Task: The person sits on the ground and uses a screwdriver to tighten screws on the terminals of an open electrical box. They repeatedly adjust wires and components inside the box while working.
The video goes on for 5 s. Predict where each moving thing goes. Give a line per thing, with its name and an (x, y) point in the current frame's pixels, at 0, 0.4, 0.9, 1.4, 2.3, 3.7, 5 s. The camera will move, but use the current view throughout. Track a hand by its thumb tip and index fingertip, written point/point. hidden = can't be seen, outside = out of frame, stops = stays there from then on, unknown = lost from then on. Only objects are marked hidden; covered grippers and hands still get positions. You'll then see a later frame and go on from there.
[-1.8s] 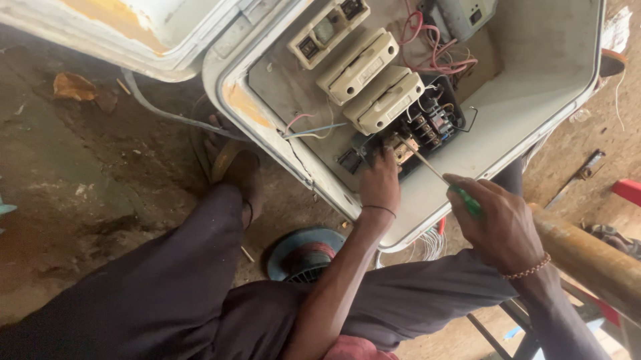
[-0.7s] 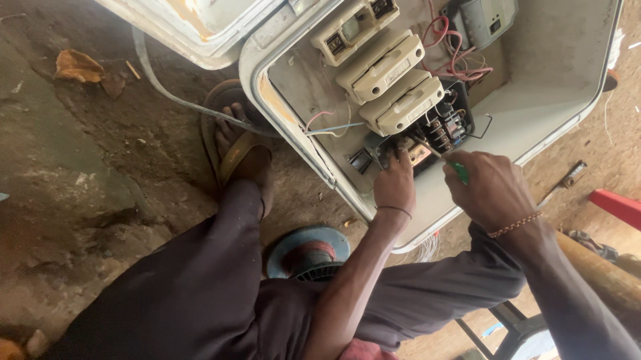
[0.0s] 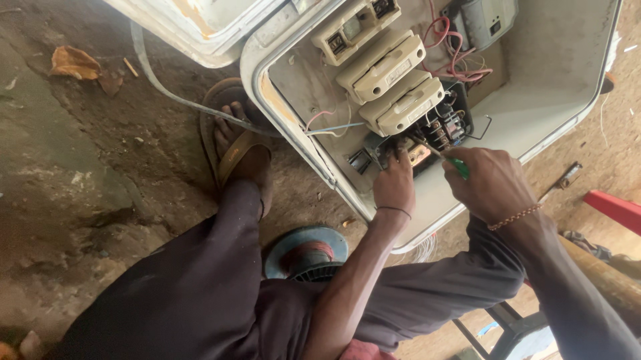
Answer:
green-handled screwdriver: (445, 158) (443, 155) (443, 158) (442, 155) (444, 151) (447, 139) (436, 150)
right hand: (446, 165)/(447, 162) (448, 164)/(446, 157) (446, 167)/(445, 155) (447, 164)/(450, 161) (442, 162)/(460, 162) (444, 140)/(471, 143) (443, 166)/(452, 149)

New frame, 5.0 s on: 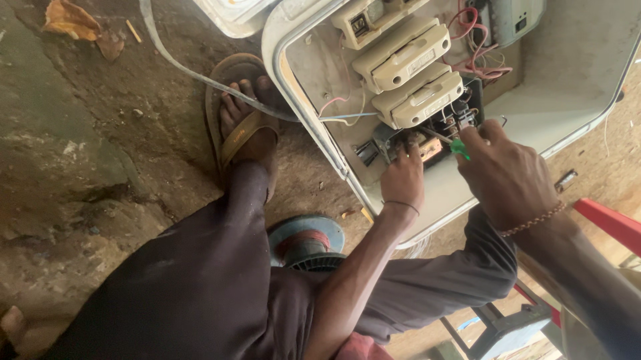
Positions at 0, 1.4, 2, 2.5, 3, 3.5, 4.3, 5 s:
green-handled screwdriver: (452, 144) (460, 151) (458, 153) stops
right hand: (458, 161)/(469, 144) (467, 169)/(478, 157) (464, 170)/(479, 165) (463, 175)/(478, 171) (462, 174)/(478, 172) (462, 176)/(476, 175) (463, 174)/(477, 173) (462, 171)/(478, 169)

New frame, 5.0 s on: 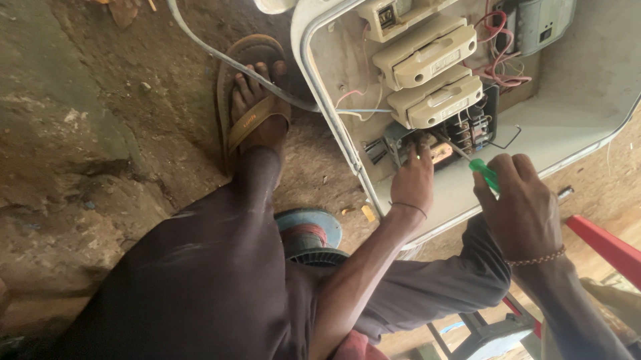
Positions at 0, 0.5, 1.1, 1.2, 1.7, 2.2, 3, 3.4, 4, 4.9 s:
left hand: (417, 172)/(420, 139) (422, 170)/(420, 137) (454, 147)/(479, 152) (453, 145)/(477, 146) (457, 145)/(471, 147) (460, 142)/(476, 138) stops
right hand: (475, 176)/(491, 176) (481, 169)/(500, 169) (476, 175)/(490, 172) (476, 176)/(492, 173) (483, 189)/(495, 168) (488, 175)/(495, 164) (484, 183)/(496, 169) (483, 180)/(502, 181) (503, 191)/(528, 197) (518, 192)/(530, 194)

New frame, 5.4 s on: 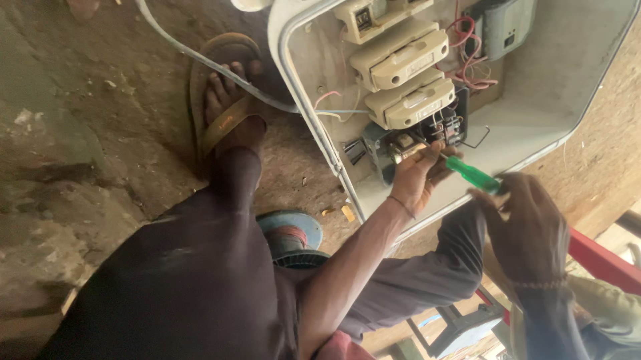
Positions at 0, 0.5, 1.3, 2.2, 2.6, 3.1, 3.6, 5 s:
right hand: (479, 185)/(492, 188) (480, 192)/(495, 176) (481, 188)/(496, 192) (485, 184)/(499, 184) (496, 187)/(505, 174) (495, 187)/(488, 176) (491, 188)/(501, 170) (494, 189)/(503, 166)

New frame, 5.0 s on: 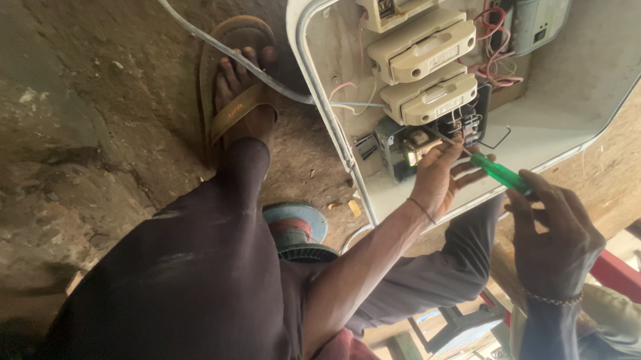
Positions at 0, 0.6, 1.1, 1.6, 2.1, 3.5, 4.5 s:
green-handled screwdriver: (474, 157) (468, 160) (468, 161) (468, 162) (463, 159) (457, 169) (508, 324)
left hand: (457, 141)/(467, 144) (454, 143)/(463, 149) (454, 144)/(464, 142) (455, 145)/(463, 145) (449, 141)/(463, 139) (442, 150)/(457, 153) (548, 285)/(549, 287)
right hand: (514, 195)/(525, 171) (505, 192)/(517, 176) (506, 194)/(518, 174) (505, 200)/(516, 180) (497, 195)/(506, 178) (471, 180)/(465, 189) (365, 174)/(373, 159)

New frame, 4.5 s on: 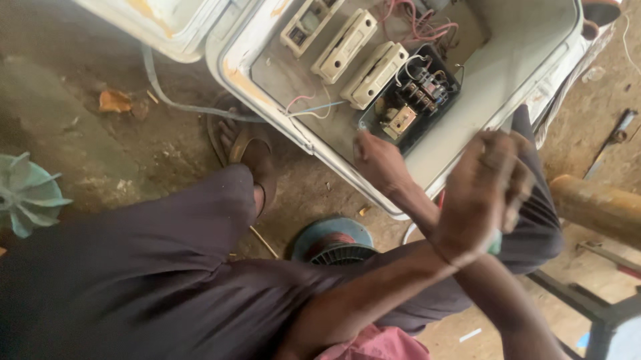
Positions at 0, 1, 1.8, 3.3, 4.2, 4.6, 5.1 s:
green-handled screwdriver: (498, 205) (487, 210) (394, 185) (386, 130) (377, 133) stops
small grey metal core block: hidden (457, 224) (379, 184) (356, 128) (353, 132) stops
left hand: (502, 144)/(524, 152) (513, 243)/(500, 220) (416, 205)/(405, 179) (397, 149)/(385, 128) (388, 155)/(374, 126) (387, 153)/(372, 127) (386, 154)/(370, 131)
right hand: (358, 153)/(360, 138) (516, 243)/(503, 238) (420, 200)/(431, 193) (456, 191)/(455, 187) (451, 191)/(450, 188) stops

